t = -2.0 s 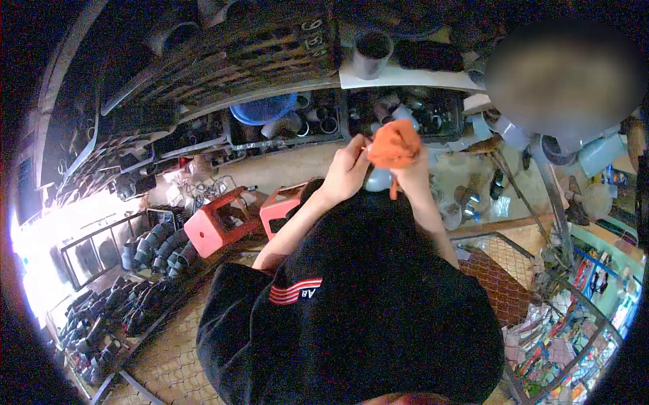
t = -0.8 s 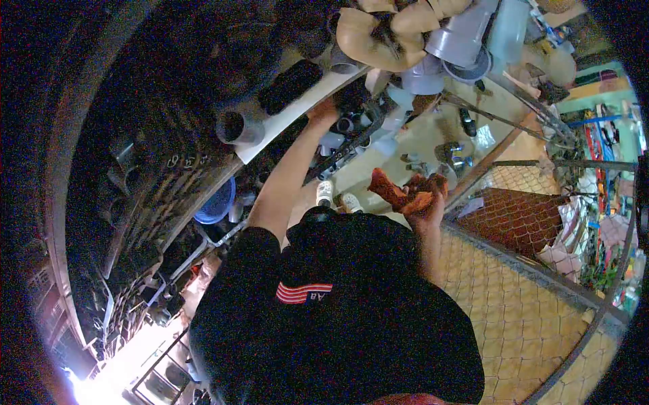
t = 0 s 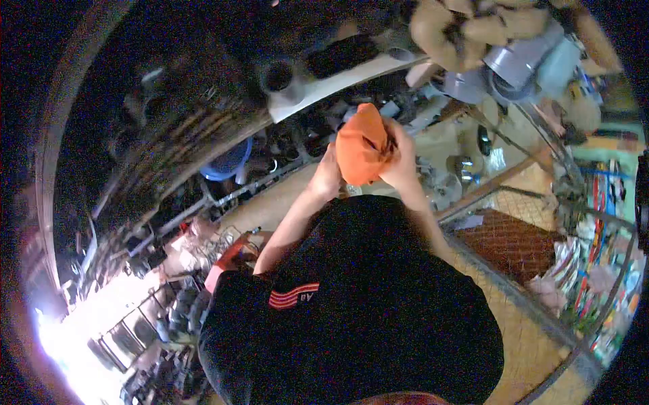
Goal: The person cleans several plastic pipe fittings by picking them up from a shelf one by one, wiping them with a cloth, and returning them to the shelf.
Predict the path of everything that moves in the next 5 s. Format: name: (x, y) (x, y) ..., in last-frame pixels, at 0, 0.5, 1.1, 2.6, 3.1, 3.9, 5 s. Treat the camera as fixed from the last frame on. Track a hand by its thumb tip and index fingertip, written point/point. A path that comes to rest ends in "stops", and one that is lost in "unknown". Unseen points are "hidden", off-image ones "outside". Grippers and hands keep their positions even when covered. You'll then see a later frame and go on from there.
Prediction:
orange cloth: (363, 147) (342, 180) (362, 142) (392, 137) (427, 165) (323, 165) (323, 155)
gray plastic pipe elbow: (361, 137) (314, 189) (312, 180) (312, 126) hidden hidden hidden
gray plastic pipe elbow: hidden hidden hidden hidden hidden (306, 155) (304, 176)
left hand: (352, 145)/(365, 138) (308, 158)/(329, 158) (312, 193)/(307, 158) (324, 138)/(307, 130) (325, 95)/(319, 81) (307, 162)/(307, 141) (306, 171)/(311, 163)
right hand: (360, 151)/(374, 122) (346, 183)/(327, 153) (378, 122)/(352, 119) (396, 131)/(405, 116) (425, 170)/(437, 157) (309, 179)/(308, 136) (310, 150)/(324, 144)

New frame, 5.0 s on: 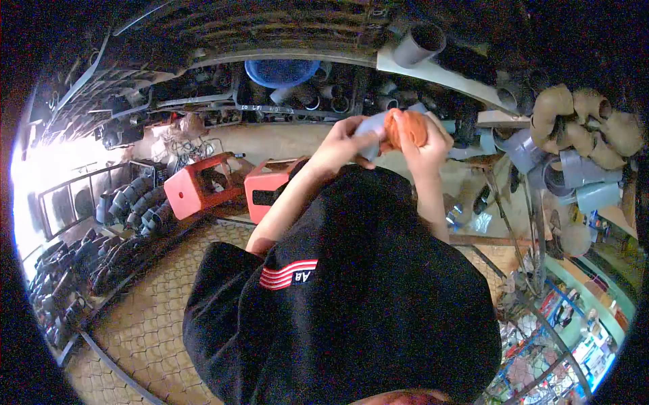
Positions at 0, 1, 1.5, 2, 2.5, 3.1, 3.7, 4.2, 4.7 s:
orange cloth: (406, 129) (381, 161) (391, 157) (412, 140) (401, 129) (443, 198) (447, 215) (433, 130) (372, 170)
gray plastic pipe elbow: (371, 134) (373, 129) (386, 113) (360, 113) (371, 150) hidden hidden hidden hidden
gray plastic pipe elbow: hidden hidden hidden hidden hidden hidden hidden (443, 119) (341, 151)
left hand: (382, 131)/(382, 127) (376, 131)/(373, 113) (386, 131)/(360, 89) (337, 112)/(351, 113) (373, 141)/(372, 138) (424, 87)/(431, 72) (443, 99)/(447, 78) (411, 111)/(425, 112) (336, 125)/(356, 135)
right hand: (399, 116)/(412, 119) (382, 139)/(382, 132) (419, 118)/(411, 113) (425, 145)/(415, 128) (406, 109)/(399, 116) (451, 187)/(450, 189) (453, 210)/(457, 208) (433, 140)/(446, 124) (375, 167)/(375, 130)

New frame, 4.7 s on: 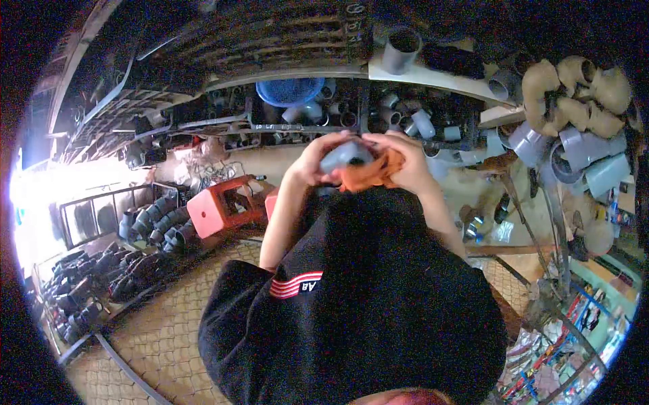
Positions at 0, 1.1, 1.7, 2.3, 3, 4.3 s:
orange cloth: (372, 172) (383, 144) (375, 147) (450, 182) (459, 235) (414, 169)
gray plastic pipe elbow: (345, 158) (347, 134) (352, 184) (409, 114) hidden hidden
left hand: (338, 134)/(358, 143) (343, 148)/(356, 130) (365, 175)/(374, 157) (404, 132)/(394, 114) (449, 129)/(449, 118) (387, 150)/(396, 120)
right hand: (376, 169)/(371, 134) (359, 155)/(364, 124) (370, 159)/(372, 131) (482, 176)/(475, 160) (477, 236)/(476, 227) (414, 154)/(404, 131)

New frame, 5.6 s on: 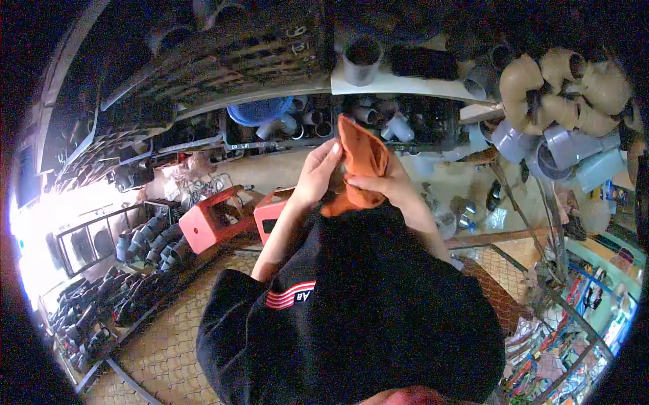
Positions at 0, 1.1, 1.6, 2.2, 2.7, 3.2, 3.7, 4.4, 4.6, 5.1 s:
orange cloth: (361, 167) (458, 168) (443, 162) (441, 174) (368, 195) (395, 169) (352, 168) (358, 176) (356, 178) (367, 168)
gray plastic pipe elbow: hidden hidden hidden (482, 48) (346, 167) (330, 177) (306, 186) (337, 166) (326, 159) (341, 153)
left hand: (341, 146)/(357, 142) (411, 133)/(413, 112) (458, 8)/outside (453, 62)/(485, 11) (342, 198)/(348, 148) (327, 200)/(339, 147) (313, 160)/(327, 169) (324, 164)/(327, 158) (321, 159)/(323, 141) (327, 156)/(317, 152)
right hand: (353, 181)/(355, 152) (459, 161)/(471, 155) (441, 159)/(454, 152) (448, 184)/(457, 167) (354, 198)/(352, 145) (412, 142)/(398, 125) (336, 207)/(339, 161) (337, 188)/(346, 163) (343, 178)/(356, 155) (341, 165)/(364, 136)

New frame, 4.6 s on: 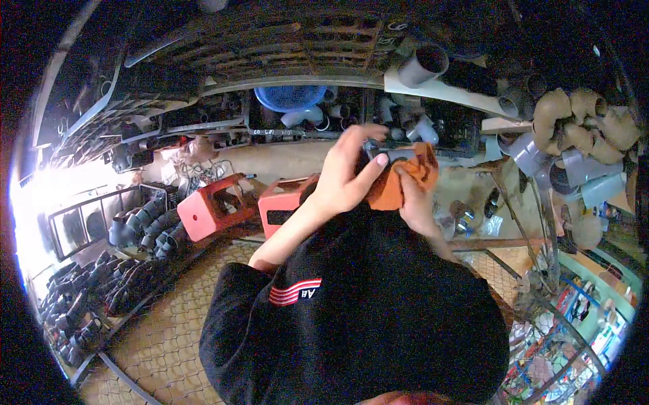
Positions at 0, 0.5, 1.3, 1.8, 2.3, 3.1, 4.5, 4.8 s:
orange cloth: (403, 176) (420, 168) (404, 184) (430, 167) (430, 173) (418, 152) (395, 147) (392, 141)
gray plastic pipe elbow: (379, 155) (396, 151) (380, 164) (389, 151) (405, 128) hidden hidden hidden
gray plastic pipe elbow: hidden hidden hidden hidden hidden outside (351, 125) (346, 129)
left hand: (381, 154)/(381, 137) (384, 152)/(369, 147) (367, 173)/(369, 135) (388, 163)/(372, 137) (390, 141)/(411, 120) outside (350, 147)/(336, 112) (356, 147)/(356, 121)
right hand: (389, 175)/(404, 155) (395, 162)/(419, 137) (397, 183)/(402, 160) (384, 171)/(409, 140) (458, 163)/(447, 158) (440, 142)/(429, 135) (370, 137)/(366, 108) (379, 137)/(384, 110)

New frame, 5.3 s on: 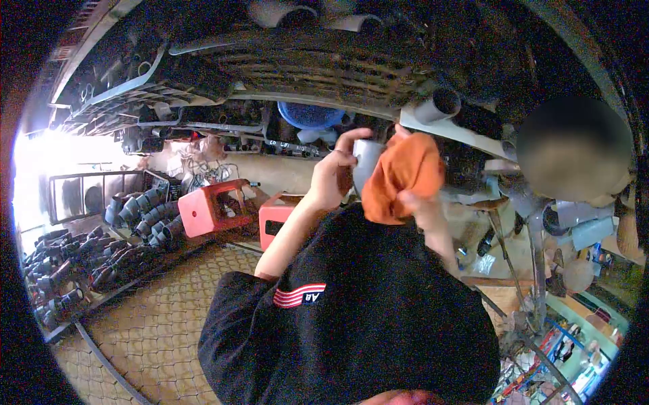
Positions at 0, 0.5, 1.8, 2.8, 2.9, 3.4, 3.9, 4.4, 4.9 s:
orange cloth: (404, 178) (414, 184) (421, 203) (416, 200) (425, 197) (404, 182) (416, 178) (413, 180) (407, 187)
gray plastic pipe elbow: (366, 164) (375, 199) (417, 146) (408, 149) stops
gray plastic pipe elbow: hidden hidden hidden (356, 118) (357, 122) (393, 165) (378, 176) (384, 184) (366, 172)
round blue plastic basket: (311, 113) (311, 113) (311, 113) (304, 126) (320, 129) stops
left hand: (354, 157)/(372, 138) (368, 155)/(392, 168) (407, 162)/(402, 129) (349, 120)/(343, 121) (353, 127)/(344, 127) (386, 197)/(388, 175) (355, 164)/(377, 175) (352, 170)/(341, 151) (372, 199)/(370, 156)
right hand: (397, 192)/(404, 139) (410, 151)/(396, 152) (418, 187)/(422, 183) (419, 185)/(421, 176) (436, 183)/(435, 175) (389, 181)/(405, 154) (421, 183)/(422, 147) (383, 203)/(399, 160) (369, 186)/(385, 169)

